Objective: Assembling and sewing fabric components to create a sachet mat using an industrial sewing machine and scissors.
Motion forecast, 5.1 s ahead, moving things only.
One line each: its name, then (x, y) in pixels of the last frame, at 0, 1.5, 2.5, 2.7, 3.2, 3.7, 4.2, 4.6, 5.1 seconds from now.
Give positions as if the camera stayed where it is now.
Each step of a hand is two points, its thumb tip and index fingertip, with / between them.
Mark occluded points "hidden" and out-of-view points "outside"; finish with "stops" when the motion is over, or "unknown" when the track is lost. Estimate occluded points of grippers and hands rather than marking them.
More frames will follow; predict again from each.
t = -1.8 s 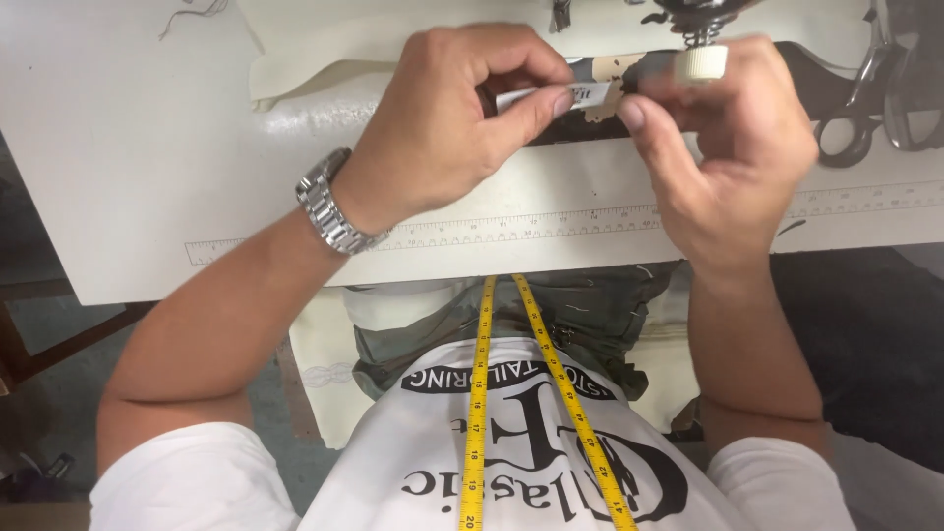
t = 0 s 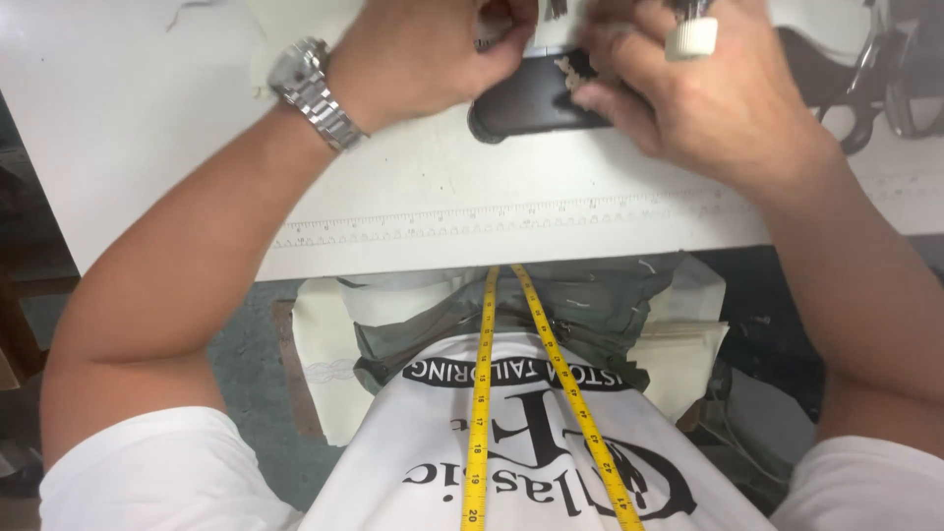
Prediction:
small white printed brand label: hidden (550, 62) (560, 60) (563, 60) (562, 58) (572, 67) (569, 96) (539, 144) (563, 134)
long cream fabric strip: (549, 30) (528, 15) (531, 13) (537, 10) (532, 9) (545, 52) stops
left hand: (523, 37)/(518, 36) (525, 65)/(532, 72) (531, 65)/(541, 67) (535, 63)/(543, 67) (533, 65)/(544, 65) (556, 60)/(539, 65) (570, 107)/(564, 104) (571, 126)/(554, 115) (560, 134)/(555, 137)
right hand: (578, 92)/(591, 35) (589, 95)/(564, 57) (609, 98)/(578, 56) (604, 86)/(582, 49) (604, 77)/(581, 50) (594, 60)/(603, 47) (582, 97)/(586, 94) (575, 111)/(580, 111) (570, 137)/(580, 134)

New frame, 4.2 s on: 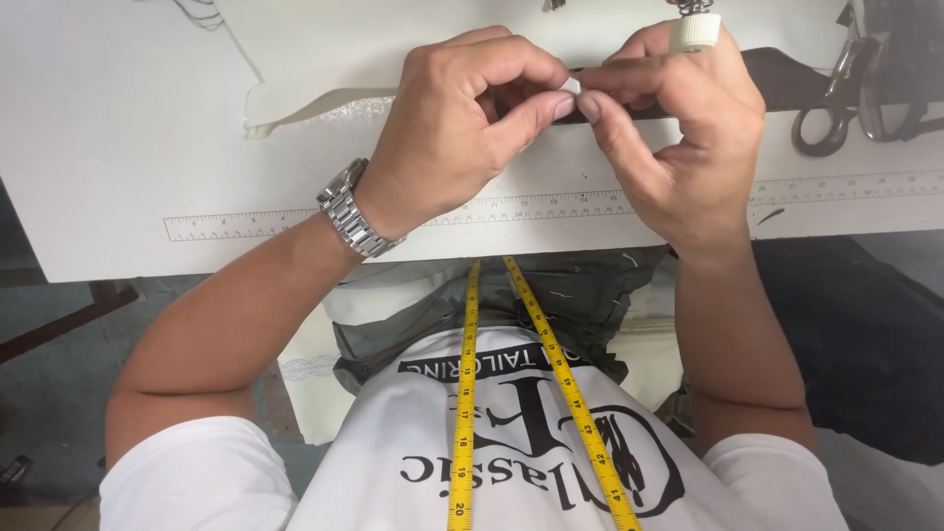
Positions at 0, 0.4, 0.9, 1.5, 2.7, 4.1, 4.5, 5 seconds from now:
small white printed brand label: (571, 89) (540, 136) (564, 127) hidden (560, 53) (571, 49) (574, 47) (553, 87)
long cream fabric strip: (546, 32) (546, 32) (546, 32) (587, 46) outside outside outside (584, 37)
left hand: (571, 100)/(566, 96) (572, 119)/(556, 107) (562, 126)/(557, 129) unknown
right hand: (584, 90)/(588, 87) (575, 104)/(581, 103) (570, 130)/(580, 127) (606, 60)/(632, 68) (618, 67)/(587, 56) (616, 76)/(583, 50) (614, 60)/(593, 47) (621, 69)/(635, 60)

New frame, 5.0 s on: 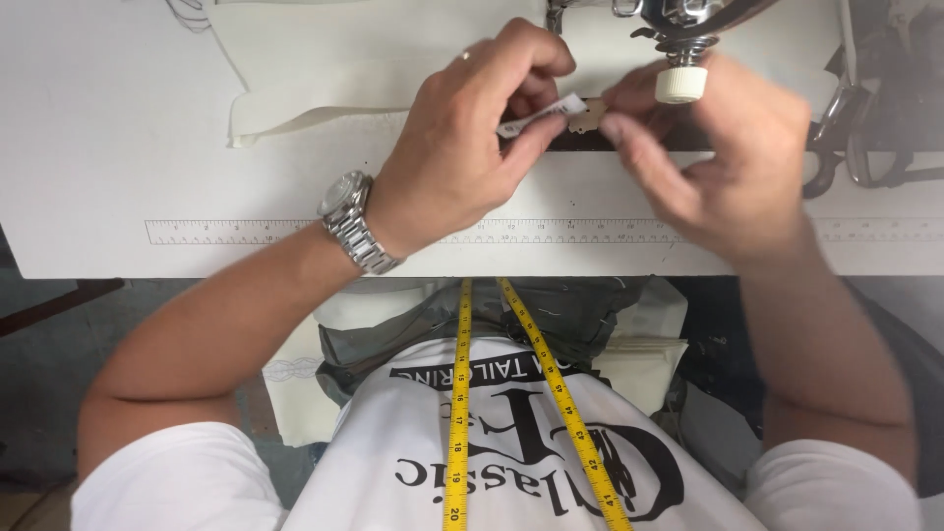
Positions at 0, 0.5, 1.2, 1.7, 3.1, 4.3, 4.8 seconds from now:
small white printed brand label: (541, 115) (576, 162) (575, 180) (552, 88) (534, 87) (515, 93) (537, 91)
long cream fabric strip: (583, 62) (583, 62) (583, 62) (584, 76) (550, 58) (493, 62) (505, 57)
left hand: (564, 117)/(555, 90) (568, 175)/(582, 134) (564, 179)/(563, 182) (543, 90)/(539, 92) (525, 79)/(514, 86) (476, 85)/(472, 93) (500, 142)/(520, 97)
right hand: (611, 101)/(625, 94) (577, 172)/(590, 145) (565, 180)/(593, 171) (599, 102)/(625, 98) (598, 117)/(561, 101) (578, 142)/(543, 102) (575, 143)/(543, 100)

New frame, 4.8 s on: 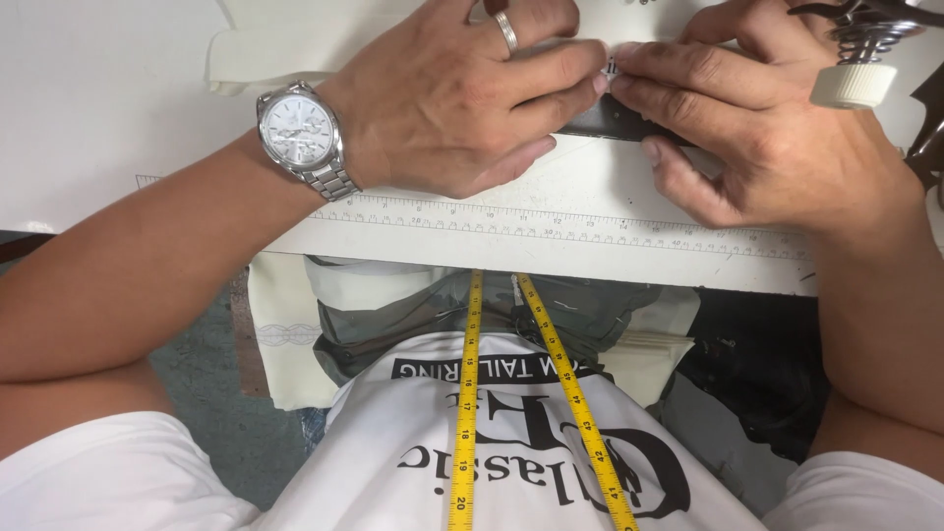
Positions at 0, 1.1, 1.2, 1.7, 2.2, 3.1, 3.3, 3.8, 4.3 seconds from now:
small white printed brand label: (609, 68) (610, 64) (610, 64) (582, 63) (580, 64) (613, 67) (614, 68) (617, 62) (631, 14)
long cream fabric strip: (597, 24) (603, 16) (600, 16) (582, 17) (578, 16) (611, 21) (608, 22) (614, 16) outside
left hand: (557, 124)/(591, 74) (558, 149)/(593, 69) (558, 152)/(592, 71) (524, 135)/(539, 66) (529, 155)/(527, 63) (572, 172)/(592, 75) (573, 173)/(595, 74) (569, 173)/(598, 70) (586, 129)/(613, 25)
right hand: (643, 134)/(612, 79) (645, 135)/(616, 74) (644, 139)/(615, 76) (655, 136)/(617, 78) (654, 142)/(617, 79) (657, 121)/(617, 77) (648, 124)/(619, 80) (646, 106)/(625, 66) (682, 66)/outside

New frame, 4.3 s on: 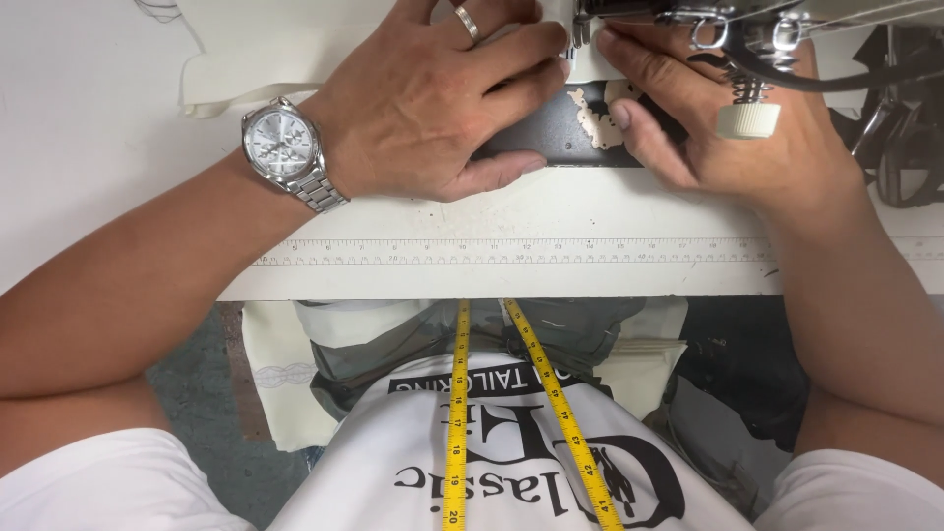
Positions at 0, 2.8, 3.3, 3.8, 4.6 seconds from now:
small white printed brand label: (568, 55) hidden hidden (559, 72) (574, 63)
long cream fabric strip: (553, 15) (539, 27) (525, 60) (511, 95) (536, 93)
left hand: (541, 159)/(552, 67) (537, 135)/(557, 39) unknown

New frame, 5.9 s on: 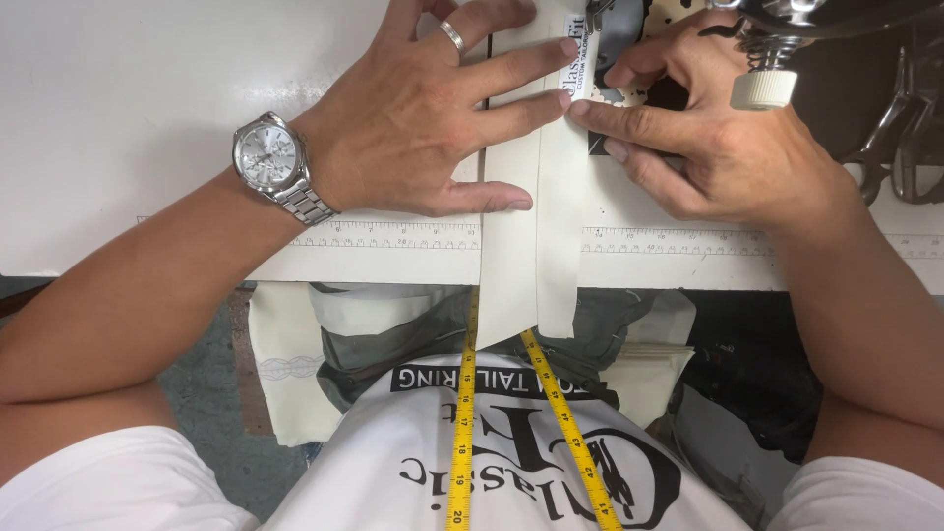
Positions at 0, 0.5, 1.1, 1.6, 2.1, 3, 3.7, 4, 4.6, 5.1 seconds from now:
small white printed brand label: (575, 62) (586, 54) (583, 47) (588, 47) (579, 59) (579, 60) (580, 60) (580, 61) (580, 64) (582, 49)
long cream fabric strip: (537, 84) (539, 144) (539, 149) (540, 152) (546, 137) stops
left hand: (528, 205)/(560, 96) (565, 80)/(530, 98) (571, 76)/(534, 98) (545, 56)/(530, 92) (554, 140)/(546, 103) (549, 146)/(557, 95) (549, 148)/(558, 99) (547, 157)/(559, 93) (547, 162)/(553, 100) (542, 181)/(570, 83)
right hand: (627, 134)/(579, 107) (580, 104)/(589, 82) (589, 80)/(592, 77) (599, 66)/(605, 76) (614, 106)/(600, 88) (602, 117)/(587, 98) (611, 115)/(593, 97) (612, 123)/(592, 102) (610, 114)/(589, 99) (613, 121)/(585, 95)

